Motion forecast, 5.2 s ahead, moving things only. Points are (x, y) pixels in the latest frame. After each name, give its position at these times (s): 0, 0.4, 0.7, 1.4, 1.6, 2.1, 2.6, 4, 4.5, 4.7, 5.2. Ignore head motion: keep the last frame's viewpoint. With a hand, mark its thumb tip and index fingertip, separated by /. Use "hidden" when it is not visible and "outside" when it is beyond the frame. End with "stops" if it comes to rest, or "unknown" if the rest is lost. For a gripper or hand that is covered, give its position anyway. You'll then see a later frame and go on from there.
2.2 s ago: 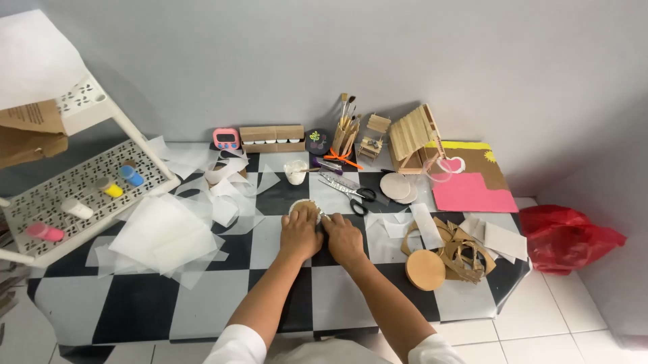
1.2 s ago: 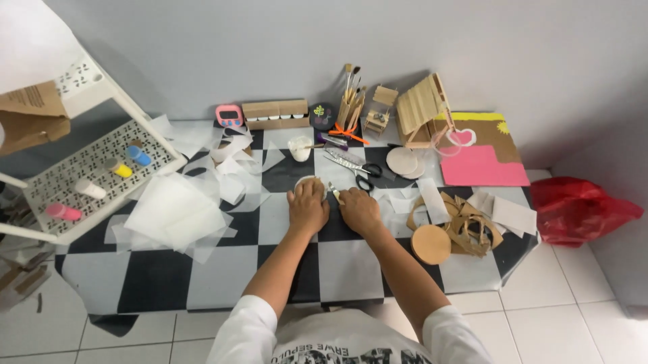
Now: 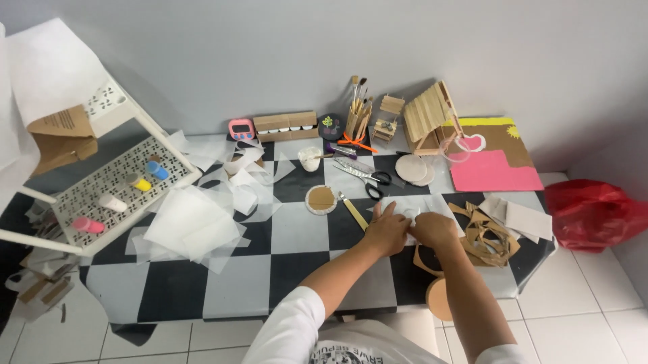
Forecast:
yellow utility knife: (355, 213) (355, 213) (355, 213) (355, 213) (355, 213) (355, 213) (350, 211) (334, 183) (331, 195) stops
translucent white paper scrap with round cutout: (413, 214) (416, 218) (420, 219) (416, 220) (412, 216) (402, 225) stops
left hand: (405, 232)/(409, 222) (396, 229)/(400, 218) (366, 216)/(358, 200) (340, 213)/(333, 206) (340, 209)/(333, 205) (337, 213)/(335, 211) (334, 208)/(332, 204) (342, 203)/(336, 195) (343, 207)/(339, 202) (343, 209)/(340, 202) (340, 213)/(339, 203)
right hand: (412, 230)/(421, 229) (412, 234)/(418, 230) (379, 226)/(383, 212) (372, 202)/(370, 199) (384, 209)/(381, 207) (353, 198)/(353, 199) (347, 215)/(353, 205) (359, 199)/(350, 190) (357, 211)/(347, 201) stops

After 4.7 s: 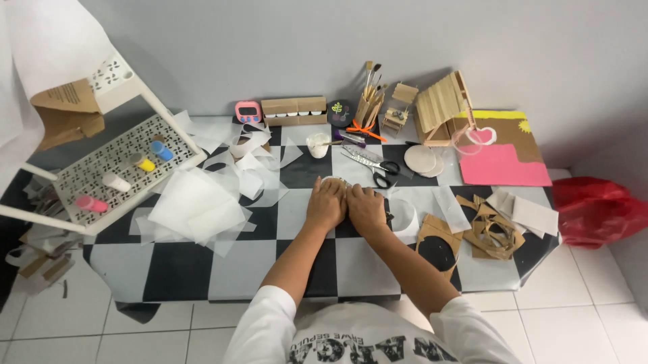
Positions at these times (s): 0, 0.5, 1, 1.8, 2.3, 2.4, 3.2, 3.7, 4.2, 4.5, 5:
right hand: (357, 201)/(351, 191) (359, 201)/(347, 192) (363, 188)/(353, 180) (351, 198)/(346, 186) (358, 202)/(345, 193) (365, 199)/(353, 188) (354, 203)/(351, 193) (360, 195)/(348, 188) (357, 193)/(347, 187) stops

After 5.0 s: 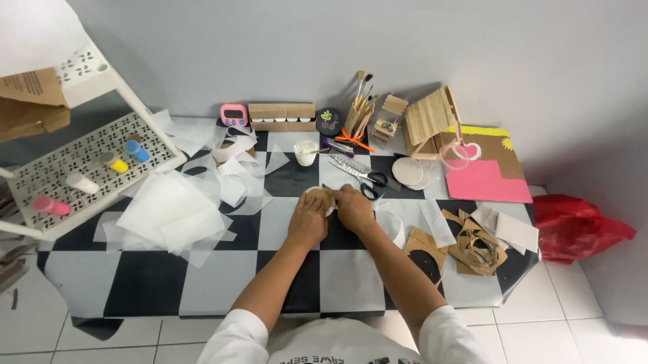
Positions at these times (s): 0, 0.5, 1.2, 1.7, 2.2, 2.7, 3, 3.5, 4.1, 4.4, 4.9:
yellow utility knife: (333, 194) (326, 199) (330, 203) (333, 200) (328, 203) (327, 200) (328, 199) (329, 197) (347, 208) (357, 215) (353, 222)
right hand: (341, 201)/(330, 194) (334, 213)/(325, 201) (340, 212)/(330, 209) (343, 207)/(332, 201) (337, 215)/(331, 209) (337, 210)/(329, 207) (338, 212)/(328, 200) (339, 205)/(329, 196) (349, 210)/(339, 198) (359, 217)/(352, 207) (354, 222)/(342, 214)

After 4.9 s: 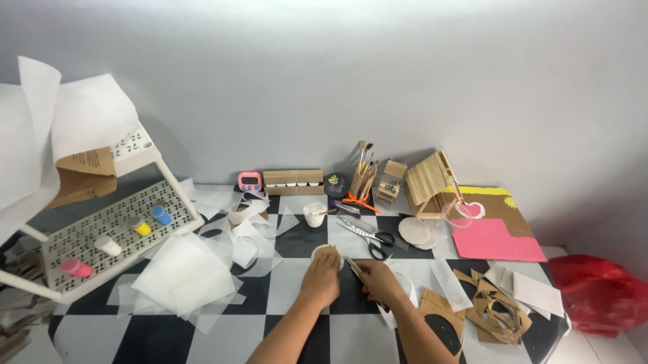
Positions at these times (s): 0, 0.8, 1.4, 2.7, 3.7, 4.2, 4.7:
yellow utility knife: (361, 276) (345, 265) (343, 263) (342, 257) (345, 256) (345, 254) (354, 260)
right hand: (362, 275)/(351, 269) (357, 279)/(348, 267) (354, 276)/(341, 263) (354, 267)/(344, 257) (356, 266)/(343, 254) (356, 264)/(345, 256) (355, 263)/(344, 250)

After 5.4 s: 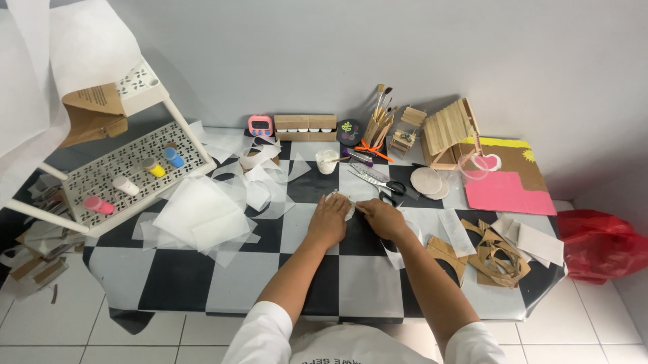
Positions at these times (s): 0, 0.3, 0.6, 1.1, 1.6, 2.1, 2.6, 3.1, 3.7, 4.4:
yellow utility knife: (362, 210) (371, 210) (366, 211) (355, 207) (356, 207) (363, 200) (363, 206) (352, 204) stops
left hand: (342, 218)/(348, 202) (339, 215)/(348, 203) (342, 218)/(349, 203) (340, 217)/(347, 203) (340, 217)/(348, 203) (334, 206)/(339, 205) stops

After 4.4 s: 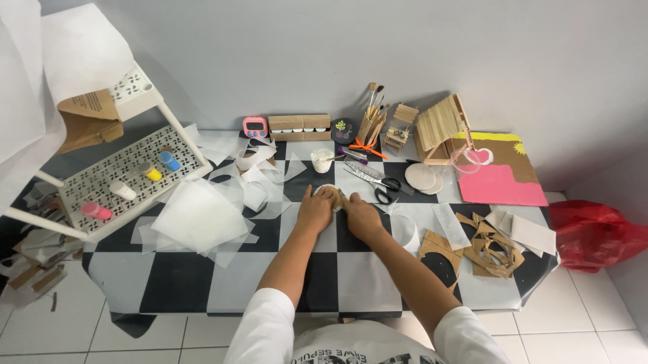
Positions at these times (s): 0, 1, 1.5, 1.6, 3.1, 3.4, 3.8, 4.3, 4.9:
right hand: (354, 213)/(345, 201) (360, 211)/(352, 207) (366, 203)/(353, 203) (368, 203)/(355, 202) (353, 205)/(352, 203) (359, 206)/(350, 199) (360, 205)/(351, 198) (357, 206)/(352, 200) (360, 200)/(350, 193)

